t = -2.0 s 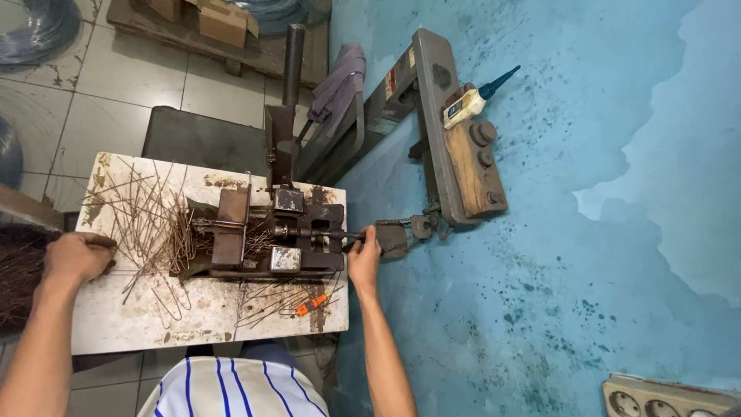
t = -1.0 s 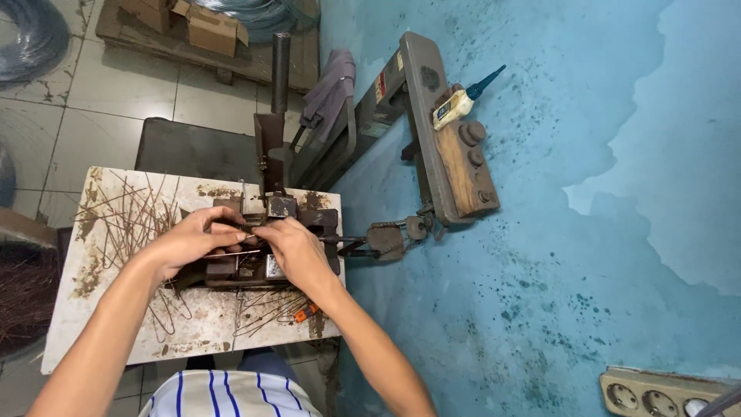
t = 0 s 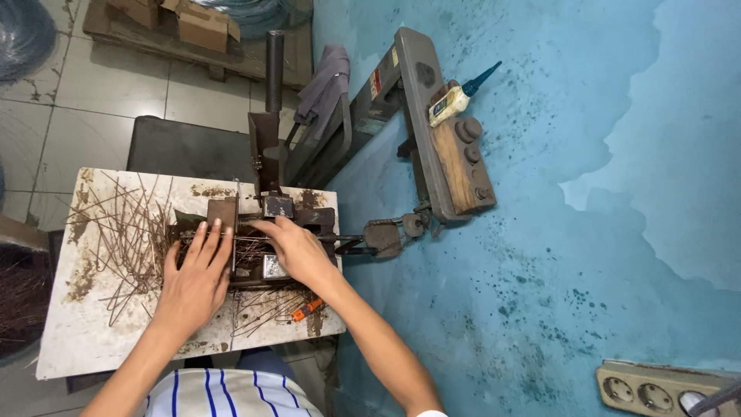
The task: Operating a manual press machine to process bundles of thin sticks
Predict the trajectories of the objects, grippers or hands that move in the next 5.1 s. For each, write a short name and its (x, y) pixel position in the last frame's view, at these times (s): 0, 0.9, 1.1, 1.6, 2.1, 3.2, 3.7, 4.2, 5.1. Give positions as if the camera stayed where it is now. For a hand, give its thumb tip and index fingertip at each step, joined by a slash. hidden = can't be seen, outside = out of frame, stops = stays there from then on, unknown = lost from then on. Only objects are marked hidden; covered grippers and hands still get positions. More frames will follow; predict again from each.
left hand: (227, 271)/(230, 236) (228, 276)/(234, 238) (228, 276)/(234, 237) (232, 280)/(232, 238) (225, 275)/(233, 239) (243, 275)/(236, 236) (254, 276)/(248, 231) (259, 278)/(251, 231) (251, 278)/(250, 238)
right hand: (273, 237)/(257, 226) (263, 248)/(247, 242) (262, 245)/(262, 238) (261, 251)/(268, 252) (219, 286)/(230, 302) (347, 264)/(340, 258) (362, 252)/(356, 248) (365, 250)/(376, 238) (339, 258)/(342, 268)

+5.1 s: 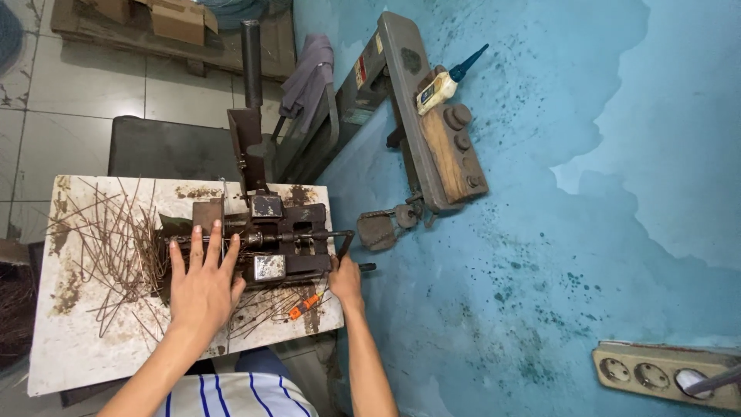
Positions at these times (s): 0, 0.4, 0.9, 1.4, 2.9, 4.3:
metal hand crank with shaft: (344, 248) (342, 235) (345, 248) (343, 237) (340, 251) (338, 234)
left hand: (241, 280)/(237, 240) (240, 280)/(238, 242) (244, 278)/(236, 242) (240, 276)/(238, 239) (242, 273)/(222, 227) (243, 273)/(220, 228)
right hand: (332, 253)/(336, 263) (334, 241)/(330, 247) (336, 258)/(339, 263) (333, 242)/(335, 246) (330, 273)/(333, 270) (341, 226)/(334, 233)

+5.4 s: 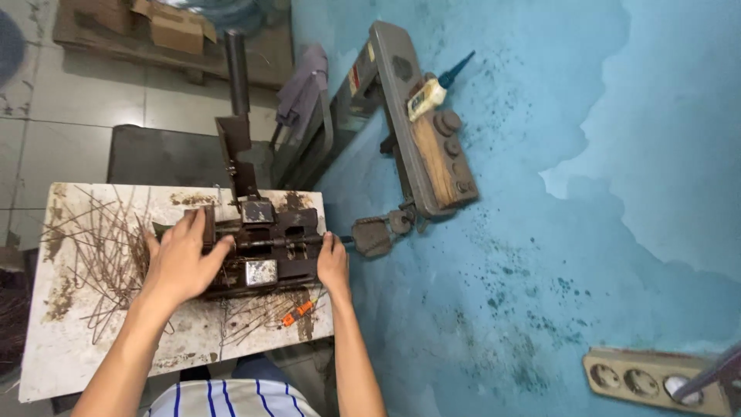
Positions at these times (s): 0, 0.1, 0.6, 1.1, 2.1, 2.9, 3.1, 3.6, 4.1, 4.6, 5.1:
dark metal press lever with handle: (240, 114) (240, 114) (240, 114) (237, 115) (271, 249) (260, 263) (258, 252) (259, 253) (260, 251) (266, 260) (267, 257)
metal hand crank with shaft: (328, 240) (325, 239) (326, 243) (328, 243) (327, 244) (327, 249) (326, 245) (331, 272) (341, 206) (328, 253) (347, 220)
left hand: (234, 240)/(203, 212) (227, 221)/(198, 198) (215, 142)/(199, 141) (227, 67)/(213, 64) (298, 300)/(292, 279) (312, 313)/(295, 277) (311, 300)/(270, 254) (304, 302)/(269, 258) (287, 305)/(269, 256) (285, 299)/(257, 265) (283, 300)/(258, 264)
right hand: (329, 229)/(327, 234) (326, 230)/(328, 235) (329, 231)/(323, 238) (328, 230)/(325, 237) (328, 238)/(324, 234) (331, 252)/(328, 250) (312, 282)/(325, 249) (336, 310)/(342, 308) (361, 185)/(362, 173) (315, 291)/(327, 268) (383, 215)/(375, 199)

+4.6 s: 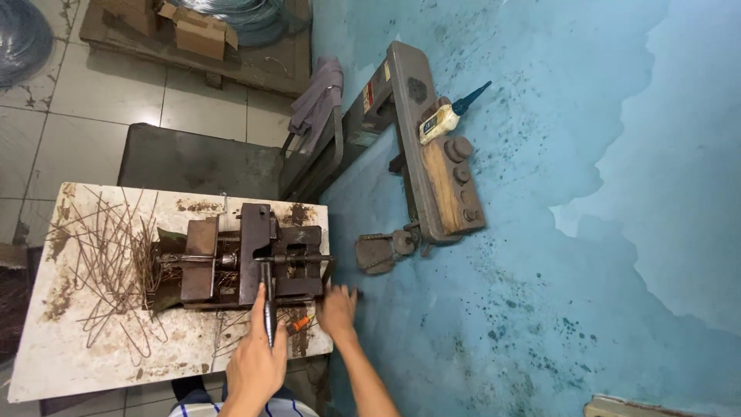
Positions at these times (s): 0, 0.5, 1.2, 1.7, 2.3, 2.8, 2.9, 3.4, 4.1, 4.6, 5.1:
dark metal press lever with handle: (265, 280) (267, 278) (266, 282) (266, 278) (266, 279) (267, 278) (267, 278) (265, 278) (274, 288) (271, 282) (277, 239)
metal hand crank with shaft: (330, 272) (351, 245) (337, 297) (339, 221) (335, 294) (338, 219) (326, 234) (337, 294) (337, 262) (335, 262) (331, 264)
left hand: (281, 323)/(256, 285) (279, 324)/(258, 285) (279, 322)/(258, 284) (282, 320)/(260, 281) (279, 320)/(258, 283) (282, 319)/(259, 282) (282, 320)/(260, 282) (280, 322)/(257, 284) (263, 335)/(273, 295) (296, 356)/(282, 356) (317, 255)/(293, 260)
right hand: (313, 310)/(327, 287) (387, 243)/(381, 227) (360, 339)/(351, 332) (349, 197)/(351, 181) (349, 341)/(348, 336) (355, 197)/(347, 184) (333, 220)/(328, 214) (346, 337)/(342, 337) (311, 291)/(325, 262) (307, 286)/(318, 263) (312, 291)/(318, 273)

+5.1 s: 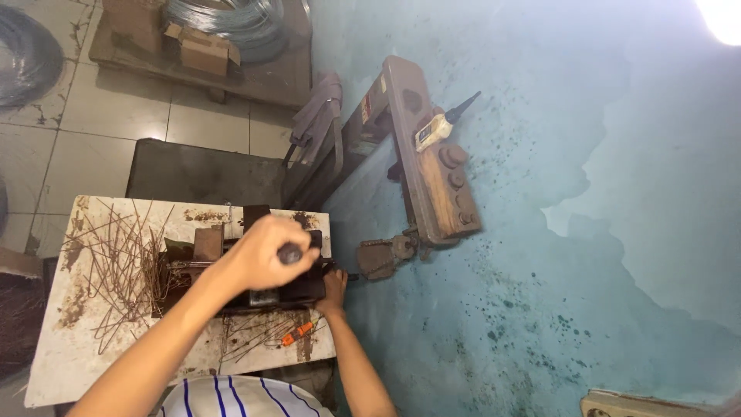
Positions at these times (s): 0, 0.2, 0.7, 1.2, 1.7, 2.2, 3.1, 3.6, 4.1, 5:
dark metal press lever with handle: (276, 243) (281, 227) (260, 158) (252, 144) stops
left hand: (313, 257)/(291, 263) (313, 220)/(289, 229) (297, 115)/(291, 129) (274, 81)/(265, 91) (275, 99)/(272, 102) (246, 129)/(224, 104) (212, 272)/(219, 252) (225, 282)/(219, 252) (225, 282)/(220, 254) (227, 298)/(223, 266)
right hand: (313, 296)/(319, 278) (314, 298)/(319, 275) (310, 294)/(317, 279) (310, 292)/(312, 282) (307, 294)/(314, 281) (305, 297)/(315, 283) (329, 267)/(326, 257) (331, 265)/(326, 259) (327, 268)/(327, 259) (342, 264)/(340, 258)

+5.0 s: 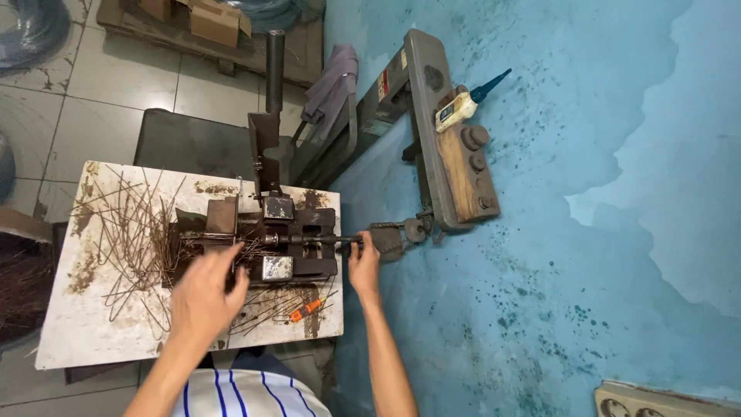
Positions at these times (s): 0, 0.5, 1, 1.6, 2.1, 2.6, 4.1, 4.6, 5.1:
thin bent copper wire sticks: hidden hidden hidden (131, 261) (128, 257) (227, 235) (241, 237) stops
left hand: (241, 272)/(238, 240) (265, 297)/(245, 259) (161, 282)/(161, 273) (141, 270)/(136, 265) (131, 261)/(123, 251) (214, 241)/(214, 233) (229, 274)/(229, 234) (232, 277)/(231, 234) (220, 261)/(229, 240)
right hand: (356, 245)/(354, 239) (354, 244)/(352, 243) (353, 245)/(352, 243) (353, 244)/(352, 241) (348, 245)/(352, 238) (299, 238)/(306, 210) (285, 251)/(252, 229) (278, 268)/(254, 230) (235, 297)/(236, 256)

